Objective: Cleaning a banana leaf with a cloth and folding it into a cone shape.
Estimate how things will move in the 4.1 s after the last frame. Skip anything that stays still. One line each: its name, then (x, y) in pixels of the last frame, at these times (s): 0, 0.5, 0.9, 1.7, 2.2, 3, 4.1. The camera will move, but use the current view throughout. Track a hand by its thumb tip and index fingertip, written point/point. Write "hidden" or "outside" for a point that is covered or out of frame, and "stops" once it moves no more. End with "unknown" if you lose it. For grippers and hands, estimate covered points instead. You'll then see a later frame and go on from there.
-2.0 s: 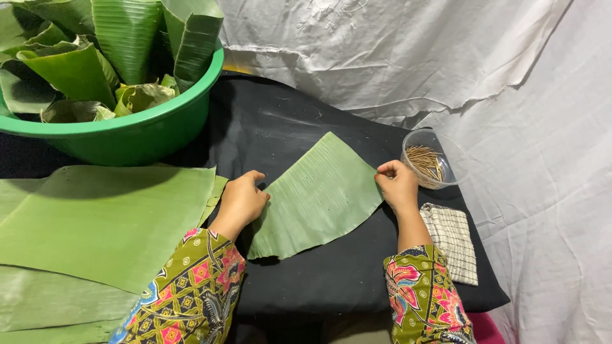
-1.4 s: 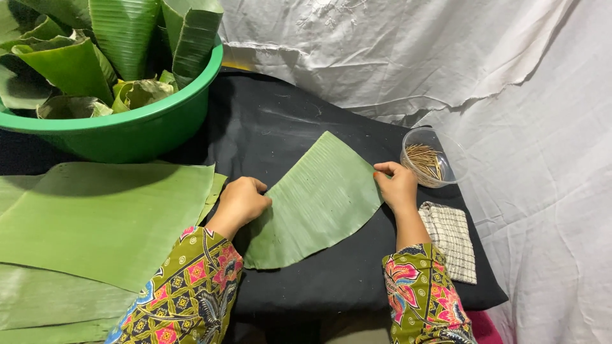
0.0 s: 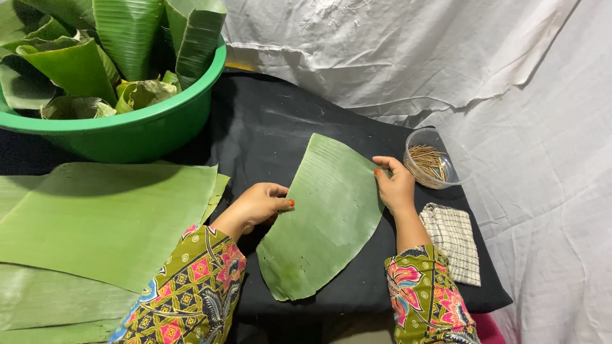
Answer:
banana leaf piece: (323, 216) (326, 221) (320, 230) (316, 230) (316, 225) (331, 246) (327, 219)
left hand: (292, 207)/(290, 197) (289, 216)/(292, 197) (296, 194)/(292, 195) (301, 187)/(298, 181) (289, 184)/(305, 172) (304, 199)/(299, 201) (283, 186)/(295, 173)
right hand: (378, 174)/(374, 161) (380, 168)/(376, 157) (378, 168)/(372, 158) (355, 177)/(345, 174) (370, 161)/(359, 156) (374, 157)/(355, 170) (329, 194)/(331, 171)

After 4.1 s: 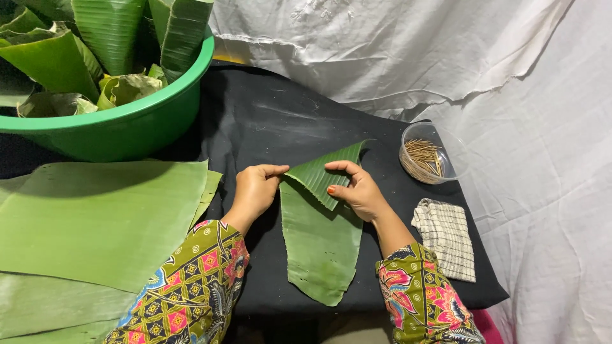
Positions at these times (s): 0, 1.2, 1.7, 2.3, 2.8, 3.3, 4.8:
banana leaf piece: (322, 215) (330, 200) (329, 196) (328, 178) (310, 181) (310, 183) (325, 199)
left hand: (278, 181)/(289, 169) (316, 244)/(326, 219) (300, 240)/(320, 224) (298, 201)/(304, 202) (276, 175)/(278, 180) (266, 169)/(274, 149) (314, 227)/(318, 210)
right hand: (325, 189)/(327, 166) (336, 189)/(325, 175) (342, 187)/(329, 178) (357, 162)/(327, 174) (328, 201)/(335, 198) (323, 199)/(330, 196) (341, 209)/(364, 211)

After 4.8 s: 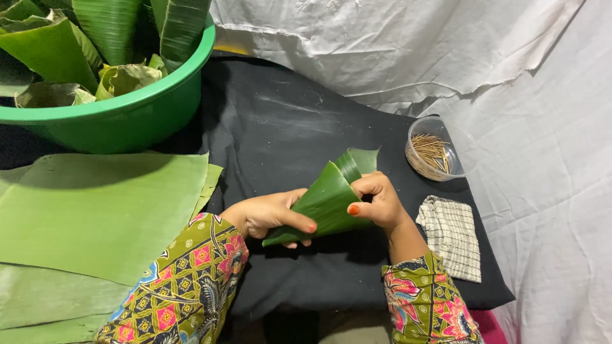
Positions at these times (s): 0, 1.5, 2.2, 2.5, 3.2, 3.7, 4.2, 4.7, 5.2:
banana leaf piece: (327, 199) (313, 178) (321, 193) (320, 194) (323, 190) (331, 184) (329, 190) (327, 193) (311, 158)
left hand: (315, 228)/(320, 209) (287, 177)/(289, 182) (298, 198)/(304, 197) (302, 179)/(302, 203) (323, 219)/(317, 216) (334, 226)/(320, 166) (310, 239)/(322, 182) (312, 238)/(330, 199) (313, 205)/(310, 168)
right hand: (343, 209)/(367, 211) (351, 171)/(339, 181) (355, 172)/(348, 188) (359, 169)/(349, 183) (357, 167)/(348, 182) (355, 164)/(351, 181) (353, 168)/(346, 183) (356, 171)/(343, 176) (368, 155)/(375, 140)

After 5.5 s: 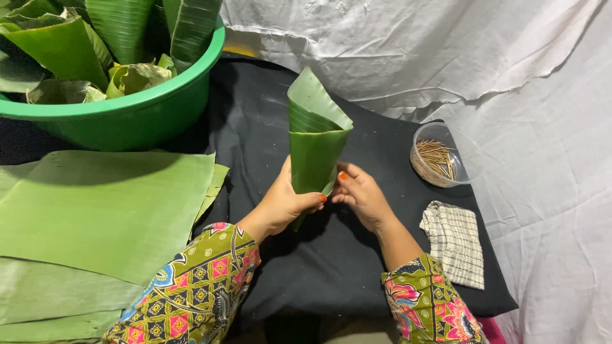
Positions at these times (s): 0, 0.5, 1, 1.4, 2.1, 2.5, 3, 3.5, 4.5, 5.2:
banana leaf piece: (315, 148) (320, 150) (313, 147) (316, 153) (355, 138) (404, 142) (400, 145) (402, 144) stops
left hand: (324, 198)/(315, 160) (328, 199)/(315, 151) (323, 191)/(310, 165) (318, 189)/(305, 158) (356, 173)/(345, 152) (414, 170)/(400, 158) (413, 171)/(394, 160) (414, 171)/(396, 159) (418, 169)/(399, 156) (413, 168)/(378, 145)
right hand: (340, 174)/(332, 164) (334, 177)/(345, 180) (343, 178)/(339, 169) (346, 180)/(342, 170) (434, 156)/(432, 150) (500, 138)/(497, 136) (441, 169)/(446, 168) (448, 175)/(453, 168) (461, 163)/(457, 159) (441, 154)/(441, 166)

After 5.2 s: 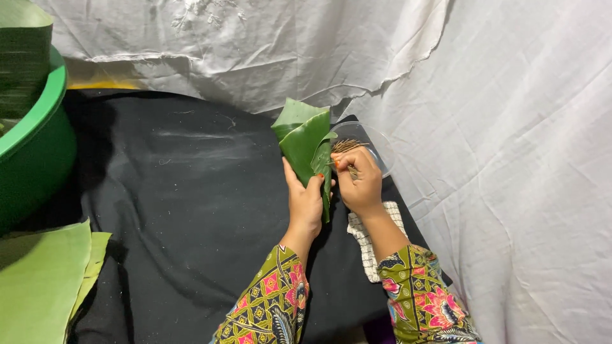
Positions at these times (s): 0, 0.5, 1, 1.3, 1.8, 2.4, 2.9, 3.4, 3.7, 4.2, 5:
wooden toothpick: (330, 163) (326, 162) (320, 169) (317, 170) (317, 170) hidden hidden hidden (318, 168) stops
left hand: (320, 176)/(284, 158) (314, 181)/(279, 154) (317, 181)/(281, 151) (316, 180)/(282, 150) (318, 180)/(281, 149) (308, 174)/(298, 155) (307, 174)/(299, 155) (307, 172)/(300, 155) (306, 172)/(298, 156) (305, 171)/(304, 156) (305, 172)/(306, 158)
right hand: (339, 158)/(341, 171) (333, 161)/(335, 175) (326, 163)/(328, 176) (324, 165)/(325, 176) (322, 165)/(324, 177) (321, 165)/(325, 178) (319, 167)/(323, 180) (316, 167)/(321, 181) (323, 164)/(329, 176) (325, 167)/(335, 167) (322, 167)/(337, 170)

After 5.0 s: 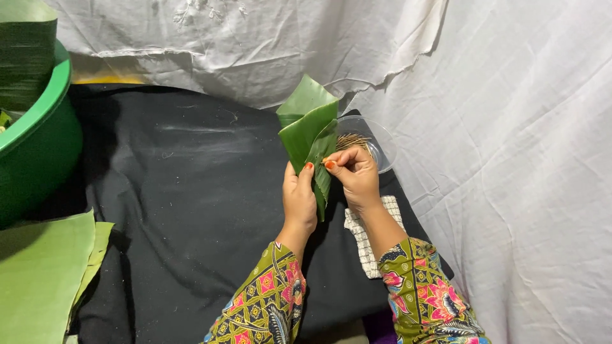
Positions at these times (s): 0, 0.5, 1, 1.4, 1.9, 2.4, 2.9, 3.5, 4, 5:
banana leaf piece: (310, 136) (311, 136) (314, 134) (312, 136) (327, 139) (351, 145) (364, 144) (377, 143) (365, 149) (26, 92)
left hand: (307, 167)/(309, 153) (307, 166)/(310, 154) (313, 167)/(315, 157) (324, 168)/(316, 154) (342, 187)/(317, 144) (352, 208)/(328, 150) (344, 180)/(348, 177) (344, 172)/(349, 183) (315, 177)/(321, 188) outside/(3, 170)
right hand: (325, 163)/(340, 165) (330, 161)/(347, 164) (330, 163)/(347, 166) (325, 163)/(341, 167) (345, 155)/(360, 133) (329, 172)/(398, 121) (350, 158)/(418, 126) (435, 146)/(412, 121) (431, 149)/(395, 127) (105, 62)/(42, 50)

